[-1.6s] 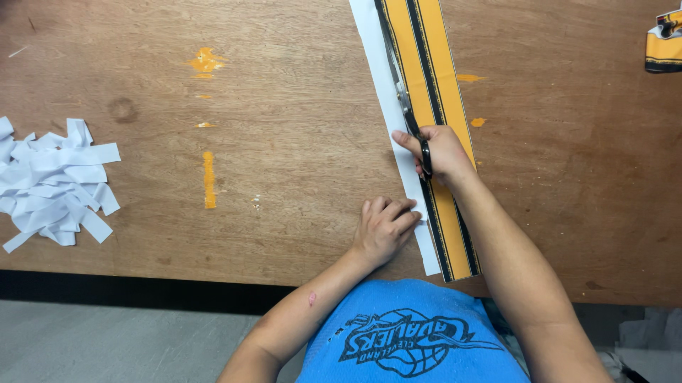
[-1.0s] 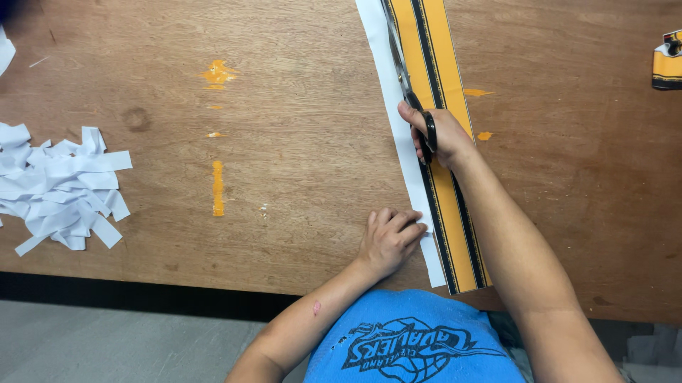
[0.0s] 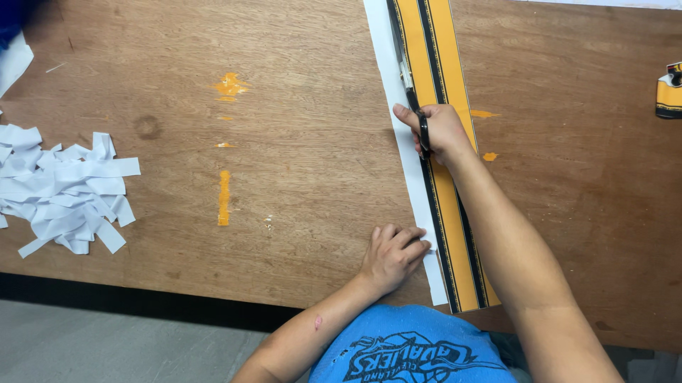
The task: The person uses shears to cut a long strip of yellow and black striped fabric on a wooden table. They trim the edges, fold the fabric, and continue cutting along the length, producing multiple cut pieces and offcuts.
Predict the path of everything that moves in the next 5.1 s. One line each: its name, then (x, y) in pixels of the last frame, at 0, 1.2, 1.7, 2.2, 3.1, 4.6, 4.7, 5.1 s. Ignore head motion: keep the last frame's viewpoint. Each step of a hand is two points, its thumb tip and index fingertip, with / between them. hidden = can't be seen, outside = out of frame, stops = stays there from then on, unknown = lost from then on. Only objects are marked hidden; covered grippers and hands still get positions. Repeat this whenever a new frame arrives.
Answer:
black-handled tailor's shears: (409, 85) (396, 27) (398, 21) (396, 2) outside (613, 309) (622, 304) (618, 305)
long yellow and black striped fabric strip: (440, 100) (441, 123) (440, 117) (434, 110) (427, 109) (491, 197) (491, 197) (509, 218)
long white fabric strip: (402, 130) (399, 122) (400, 119) (400, 118) (397, 116) (231, 127) stops
right hand: (394, 108)/(416, 132) (391, 46)/(407, 81) (383, 44)/(406, 73) (378, 20)/(401, 48) outside/(392, 29) (568, 334)/(593, 343) (572, 336)/(598, 343) (579, 334)/(602, 333)

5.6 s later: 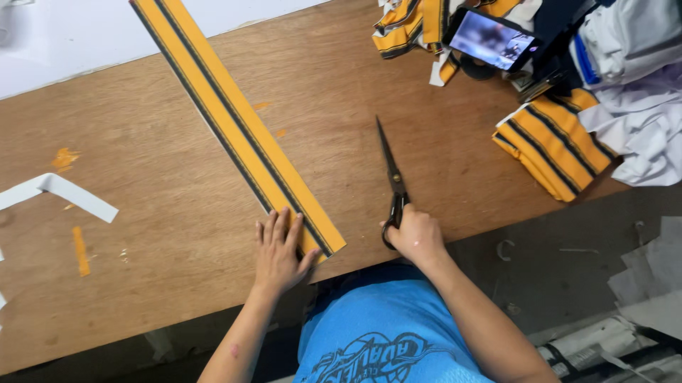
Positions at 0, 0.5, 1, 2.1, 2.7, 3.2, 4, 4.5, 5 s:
black-handled tailor's shears: (397, 182) (408, 186) (409, 274) (360, 286) (362, 289) (347, 268) (333, 251) (332, 247) (314, 224)
long yellow and black striped fabric strip: (237, 122) (249, 128) (227, 144) (252, 188) (254, 189) (250, 184) (244, 180) (239, 176) (231, 167)
left hand: (318, 250)/(298, 214) (318, 251)/(300, 220) (306, 248)/(287, 219) (304, 255)/(284, 226) (305, 256)/(285, 227) (306, 255)/(284, 225) stops
right hand: (384, 222)/(408, 219) (393, 223)/(416, 220) (409, 322)/(425, 326) (367, 328)/(382, 331) (369, 330)/(387, 336) (353, 306)/(371, 312) (342, 286)/(358, 295) (337, 284)/(356, 292) (322, 257)/(338, 269)

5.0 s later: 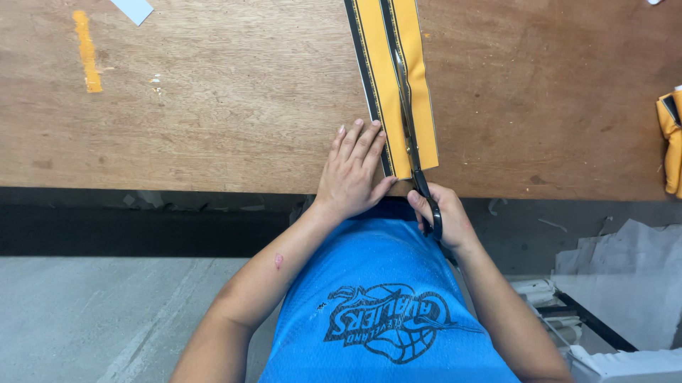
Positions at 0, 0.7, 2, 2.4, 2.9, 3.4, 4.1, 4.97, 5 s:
black-handled tailor's shears: (412, 149) (413, 154) (407, 116) (404, 99) (400, 75) (400, 68) (398, 45) (392, 18) (393, 15)
long yellow and black striped fabric strip: (388, 32) (388, 36) (382, 22) (384, 14) (380, 5) outside outside outside outside
right hand: (410, 193)/(417, 210) (402, 198)/(415, 213) (406, 157)/(413, 177) (398, 142)/(404, 160) (398, 116)/(403, 140) (394, 110)/(398, 134) (394, 85)/(401, 115) (387, 51)/(400, 88) (387, 51)/(400, 87)

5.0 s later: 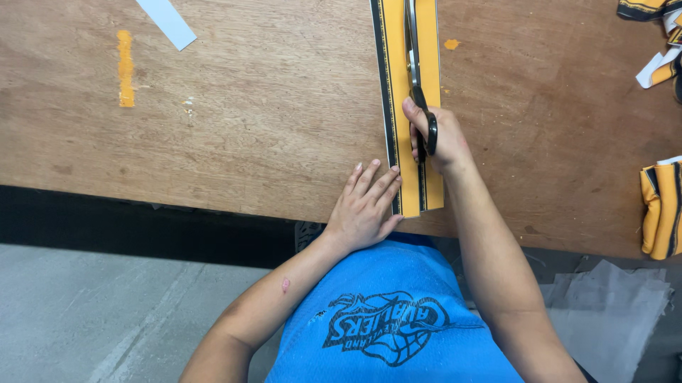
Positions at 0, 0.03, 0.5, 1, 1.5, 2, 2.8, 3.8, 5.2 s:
black-handled tailor's shears: (415, 72) (415, 70) (414, 74) (428, 164) (446, 195) (438, 207) (426, 160) (425, 139) (425, 108)
long yellow and black striped fabric strip: (403, 51) (402, 51) (403, 52) (413, 52) (440, 70) (423, 68) (414, 65) (414, 58) (414, 50)
left hand: (400, 218)/(399, 177) (400, 218)/(399, 177) (400, 219)/(400, 179) (406, 250)/(407, 244) (417, 219)/(423, 201) (401, 190)/(402, 157) (397, 125)/(390, 80) (399, 126)/(392, 80) (399, 121)/(392, 74)
right hand: (407, 101)/(415, 133) (407, 100)/(415, 132) (407, 106)/(412, 134) (422, 190)/(425, 206) (436, 239)/(440, 245) (431, 246)/(440, 258) (422, 200)/(427, 217) (419, 179)/(423, 197) (419, 145)/(423, 164)

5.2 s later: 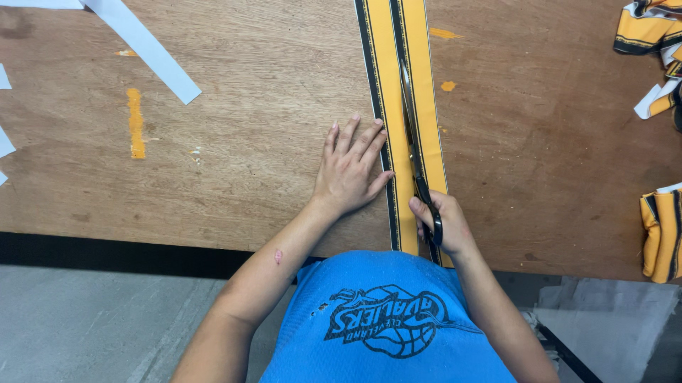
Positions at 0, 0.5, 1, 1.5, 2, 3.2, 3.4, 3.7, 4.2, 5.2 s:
black-handled tailor's shears: (417, 160) (411, 134) (411, 106) (412, 94) (406, 65) (403, 20) (401, 7) (399, 7) outside (556, 228)
long yellow and black striped fabric strip: (403, 106) (402, 100) (404, 97) (403, 96) (400, 93) (394, 102) (393, 100) (393, 101) (393, 101) (409, 145)
left hand: (390, 174)/(381, 130) (388, 172)/(383, 127) (389, 170)/(382, 125) (390, 168)/(383, 125) (390, 166)/(383, 124) (388, 165)/(382, 124) (388, 165)/(382, 124) (387, 164)/(381, 123) (386, 165)/(380, 124) (426, 227)/(435, 174)
right hand: (411, 198)/(416, 214) (401, 176)/(412, 193) (409, 148)/(413, 171) (407, 136)/(413, 161) (403, 107)/(407, 133) (401, 64)/(406, 99) (397, 51)/(404, 87) (388, 54)/(402, 85) (390, 33)/(400, 69) (499, 239)/(514, 254)

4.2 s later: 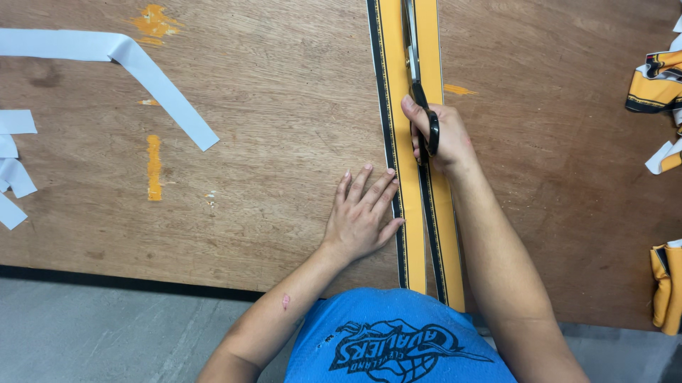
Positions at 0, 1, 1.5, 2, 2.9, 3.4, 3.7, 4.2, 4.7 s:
black-handled tailor's shears: (415, 69) (576, 297) (595, 279) (628, 286) stops
long yellow and black striped fabric strip: (408, 151) (423, 195) (417, 219) (477, 308) (451, 260) (479, 267) outside outside outside
folded yellow and black striped fabric: (667, 287) (667, 287) (667, 287) (667, 287) (667, 287) (667, 287) (667, 287) outside outside
left hand: (399, 222)/(393, 183) (439, 284)/(449, 233) (423, 275)/(426, 270) outside (496, 328)/(481, 264) (470, 296)/(475, 250) (472, 282)/(466, 244) (454, 254)/(453, 247) (450, 270)/(453, 250)
right hand: (405, 100)/(415, 131) (516, 298)/(532, 312) (534, 280)/(549, 286) (513, 370)/(528, 315) (483, 314)/(475, 291) (541, 295)/(552, 284) outside outside (676, 382)/(670, 379)

